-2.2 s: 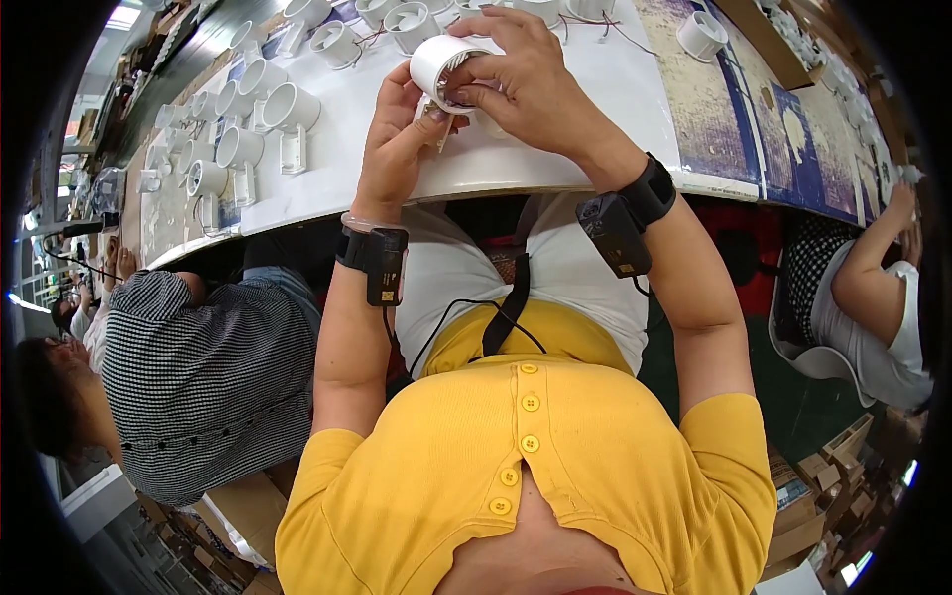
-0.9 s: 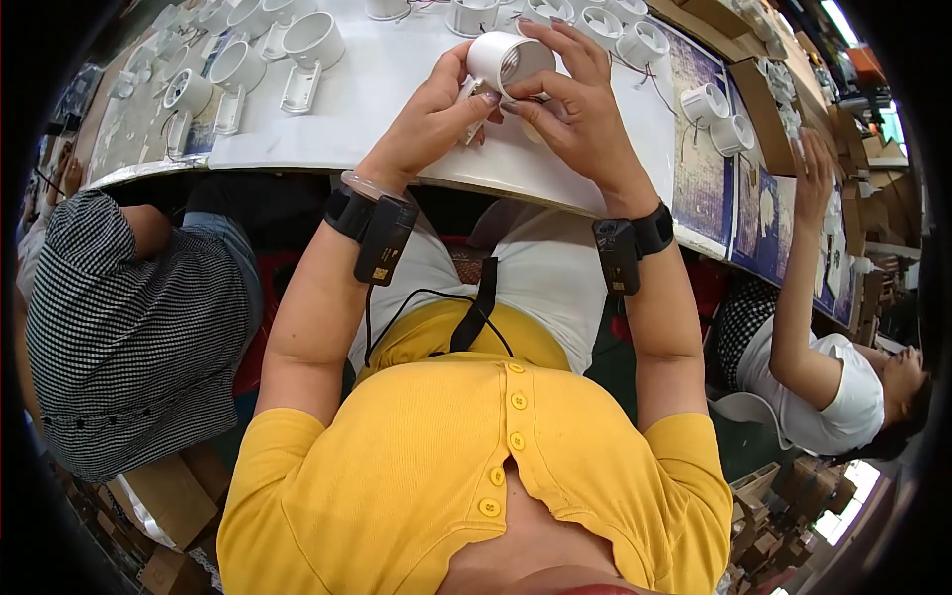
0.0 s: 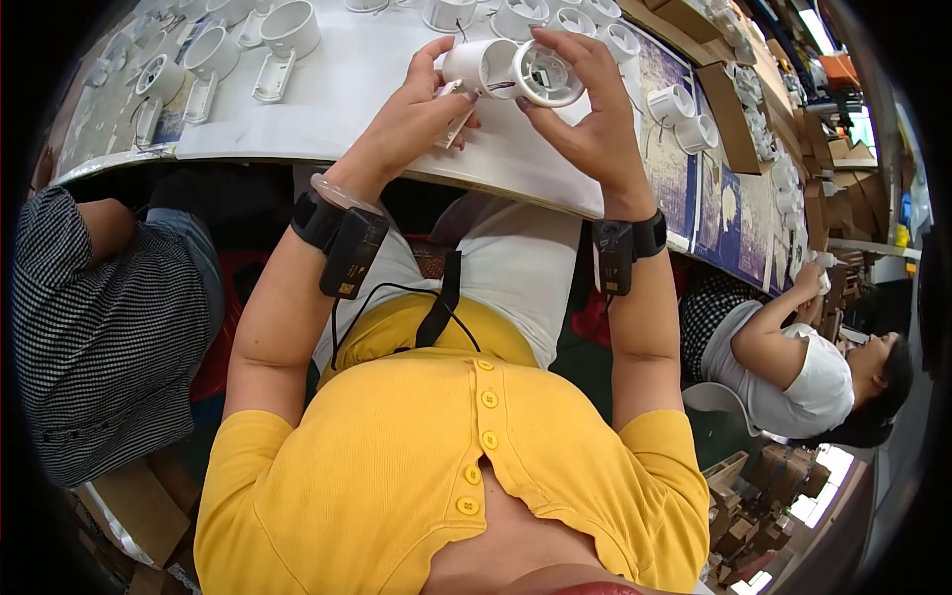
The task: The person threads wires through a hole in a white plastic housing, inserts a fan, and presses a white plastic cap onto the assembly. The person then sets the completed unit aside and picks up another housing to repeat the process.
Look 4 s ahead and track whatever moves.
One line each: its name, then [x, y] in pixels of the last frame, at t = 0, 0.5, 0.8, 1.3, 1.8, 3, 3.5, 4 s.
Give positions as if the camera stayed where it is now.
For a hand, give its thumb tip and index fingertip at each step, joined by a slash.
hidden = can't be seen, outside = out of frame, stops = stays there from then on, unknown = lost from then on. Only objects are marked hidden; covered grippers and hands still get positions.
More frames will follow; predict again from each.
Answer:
white plastic fan housing with handle: [479, 68] [473, 72] [469, 64] [476, 76] [474, 81] [487, 103] [467, 82] [454, 75]
white fan insert with wires: [546, 74] [511, 49] [499, 40] [497, 35] [484, 52] [494, 65] [477, 51] [462, 44]
left hand: [471, 89]/[457, 47] [450, 88]/[449, 52] [460, 90]/[452, 65] [448, 89]/[447, 80] [430, 103]/[433, 98] [469, 50]/[500, 62] [463, 46]/[462, 35] [450, 42]/[442, 33]
right hand: [532, 99]/[539, 31] [494, 81]/[489, 19] [481, 67]/outside [473, 50]/[480, 7] [472, 75]/[454, 33] [514, 71]/[482, 41] [525, 96]/[516, 56] [507, 107]/[499, 70]

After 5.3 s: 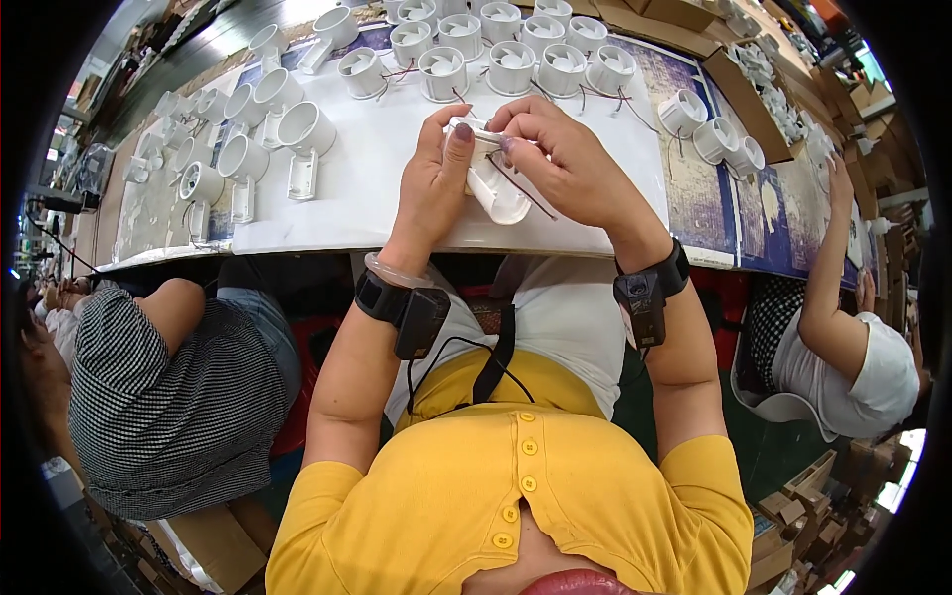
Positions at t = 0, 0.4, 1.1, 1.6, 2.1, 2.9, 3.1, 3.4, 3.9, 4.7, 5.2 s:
white plastic fan housing with handle: [482, 161] [483, 175] [484, 179] [484, 175] [491, 194] [493, 187] [483, 180] [485, 177] [498, 181] [514, 172] [515, 178]
white fan insert with wires: [476, 128] [487, 141] [491, 145] [489, 142] [494, 146] [503, 152] [496, 146] hidden hidden hidden hidden
left hand: [469, 130]/[462, 111] [514, 213]/[478, 124] [501, 206]/[485, 137] [500, 198]/[482, 134] [509, 215]/[490, 152] [512, 205]/[489, 143] [503, 201]/[482, 138] [506, 201]/[477, 130] [526, 207]/[492, 132] [555, 204]/[480, 106] [552, 207]/[475, 102]
right hand: [510, 144]/[510, 152] [516, 150]/[514, 157] [523, 157]/[526, 156] [511, 165]/[517, 163] [512, 165]/[521, 160] [537, 150]/[547, 180] [540, 135]/[541, 164] [536, 141]/[523, 136] [505, 139]/[497, 133] [504, 120]/[484, 136] [499, 131]/[483, 134]

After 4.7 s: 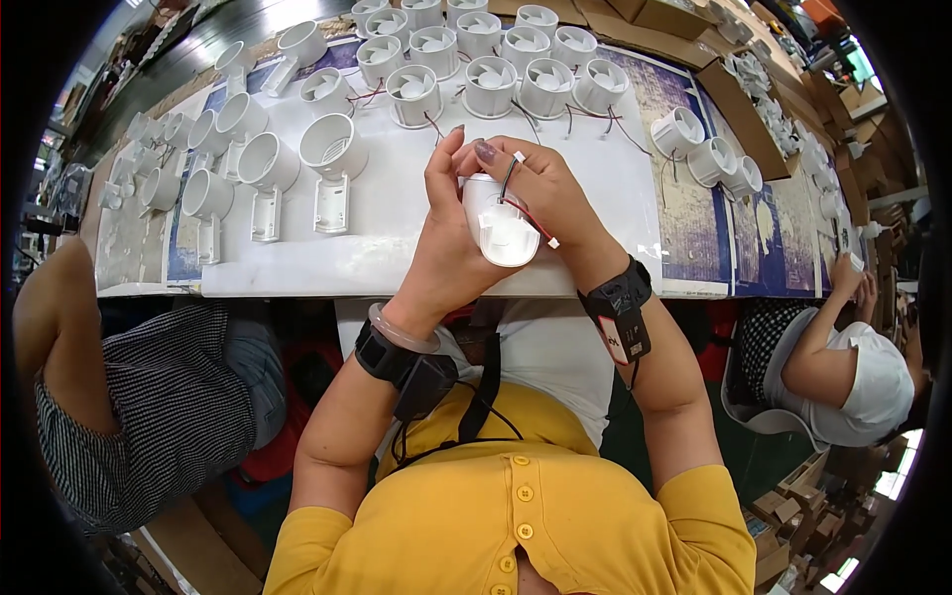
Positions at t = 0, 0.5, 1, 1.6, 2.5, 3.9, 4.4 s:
white plastic fan housing with handle: [494, 211] [495, 218] [491, 218] [473, 193] [508, 202] [466, 195] [476, 158]
left hand: [539, 245]/[455, 135] [536, 247]/[450, 131] [527, 246]/[456, 126] [515, 217]/[456, 150] [474, 187]/[487, 161] [396, 152]/[442, 140] [487, 195]/[445, 134]
right hand: [482, 153]/[460, 171] [477, 164]/[459, 168] [475, 165]/[457, 171] [505, 163]/[482, 157] [528, 160]/[507, 153] [455, 243]/[526, 114] [520, 170]/[527, 116]

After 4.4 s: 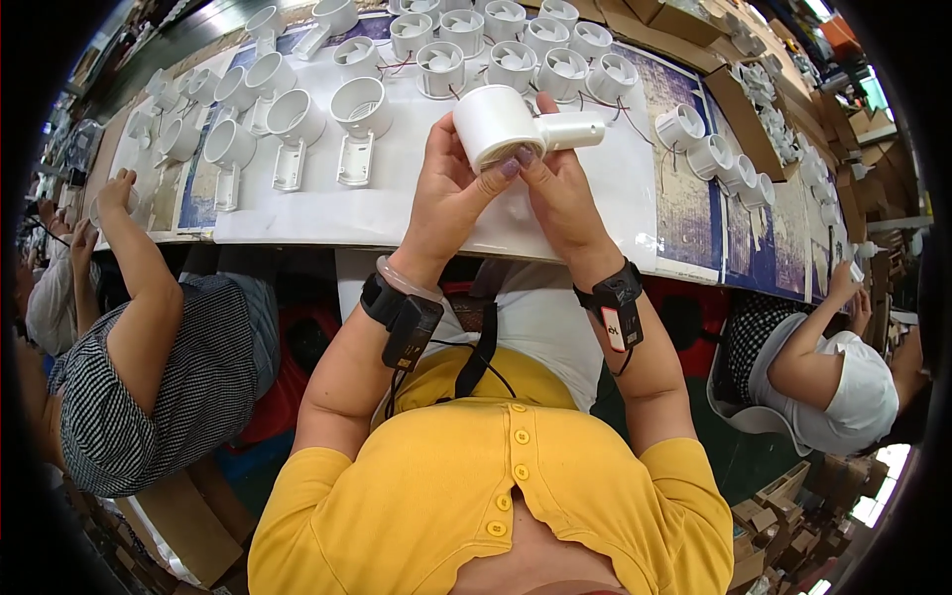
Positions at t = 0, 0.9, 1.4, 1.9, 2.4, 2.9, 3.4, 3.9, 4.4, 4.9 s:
white plastic fan housing with handle: [497, 126] [501, 152] [518, 127] [499, 138] [493, 148] [500, 147] [552, 154] [178, 127] [197, 166] [191, 164]
white fan insert with wires: [492, 120] [502, 115] [527, 96] [505, 105] [500, 116] [506, 115] [552, 138] [153, 145] [187, 161] [181, 161]
left hand: [505, 157]/[470, 103] [445, 121]/[479, 108] [463, 114]/[463, 90] [488, 118]/[482, 86] [499, 133]/[482, 97] [531, 146]/[498, 96] [525, 192]/[514, 149] [194, 168]/[187, 157] [203, 186]/[175, 200] [244, 143]/[206, 142]
right hand: [536, 140]/[544, 96] [537, 134]/[521, 106] [532, 113]/[534, 85] [521, 124]/[519, 82] [526, 124]/[513, 101] [538, 110]/[516, 98] [553, 151]/[546, 109] [573, 108]/[557, 107] [580, 111]/[562, 109] [569, 108]/[550, 110]

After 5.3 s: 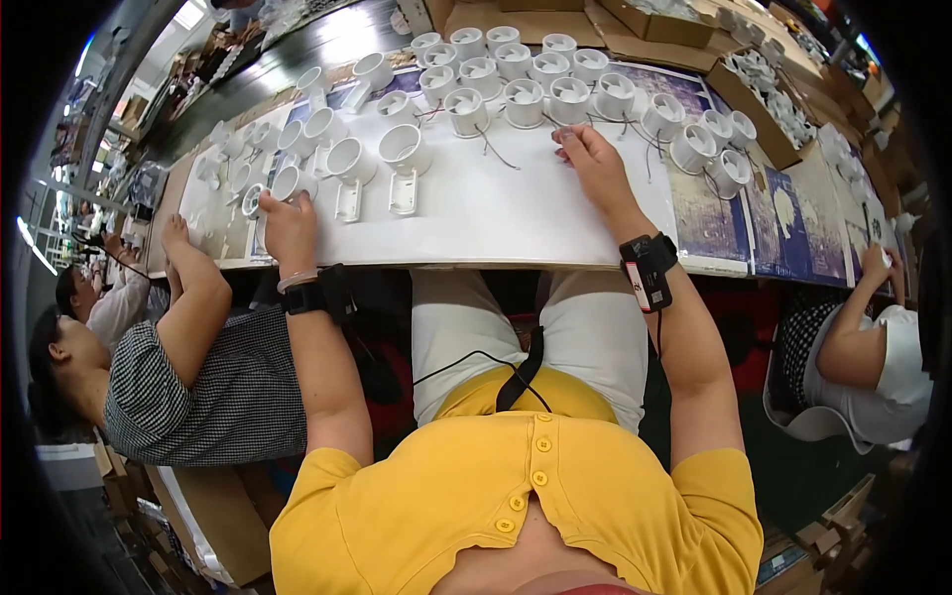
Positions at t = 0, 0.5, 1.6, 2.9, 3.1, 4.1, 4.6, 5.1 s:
white plastic fan housing with handle: [292, 184] [411, 155] [511, 169] [521, 183] [473, 147] [464, 147] [450, 142] [447, 144]
white fan insert with wires: [693, 147] [693, 147] [693, 147] [568, 129] [586, 104] [581, 138] [557, 169] [545, 166]
white fan insert with wires: [729, 171] [729, 171] [625, 133] hidden hidden [618, 121] stops
left hand: [303, 193]/[267, 193] [425, 186]/[371, 153] [504, 199]/[478, 171] [508, 214]/[485, 185] [487, 186]/[471, 171] [475, 185]/[457, 146] [478, 178]/[456, 148] [474, 179]/[450, 153]
right hand: [563, 133]/[552, 136] [616, 130]/[614, 117] [627, 76]/[640, 72] [567, 145]/[570, 101] [578, 124]/[588, 87] [562, 159]/[590, 107] [544, 187]/[566, 127] [512, 198]/[503, 174]

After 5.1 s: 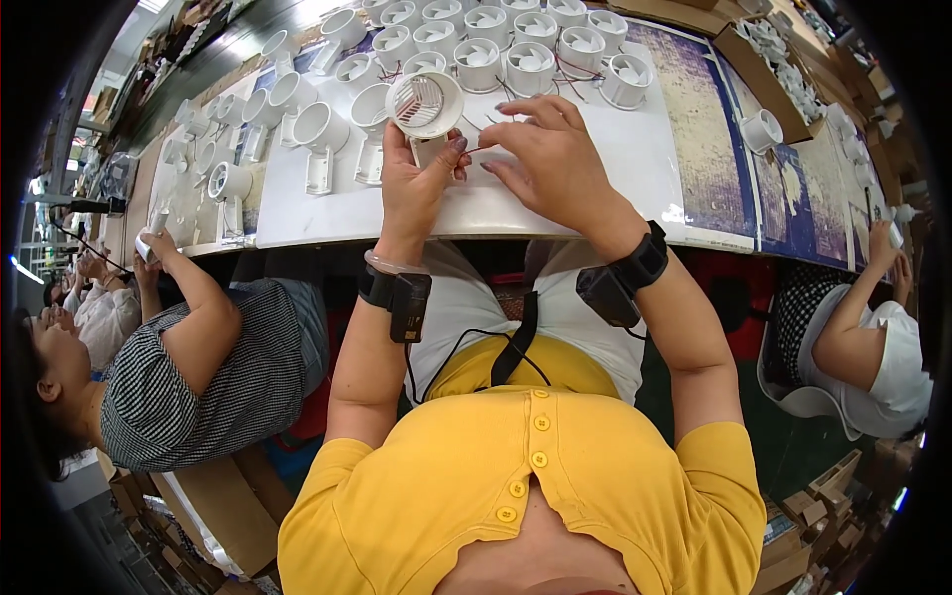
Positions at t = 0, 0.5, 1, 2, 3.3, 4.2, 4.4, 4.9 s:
white plastic fan housing with handle: [425, 104] [451, 118] [456, 119] [475, 115] [470, 111] [481, 116] [480, 112] [490, 113]
left hand: [458, 141]/[430, 114] [455, 149]/[435, 113] [459, 154]/[443, 114] [465, 148]/[458, 111] [461, 147]/[452, 112] [472, 152]/[464, 109] [472, 154]/[465, 110] [482, 153]/[470, 109]
right hand: [501, 162]/[491, 135] [518, 134]/[509, 127] [511, 140]/[498, 135] [525, 134]/[516, 123] [501, 150]/[499, 142] [500, 148]/[495, 136] [503, 147]/[496, 134] [507, 155]/[501, 147]

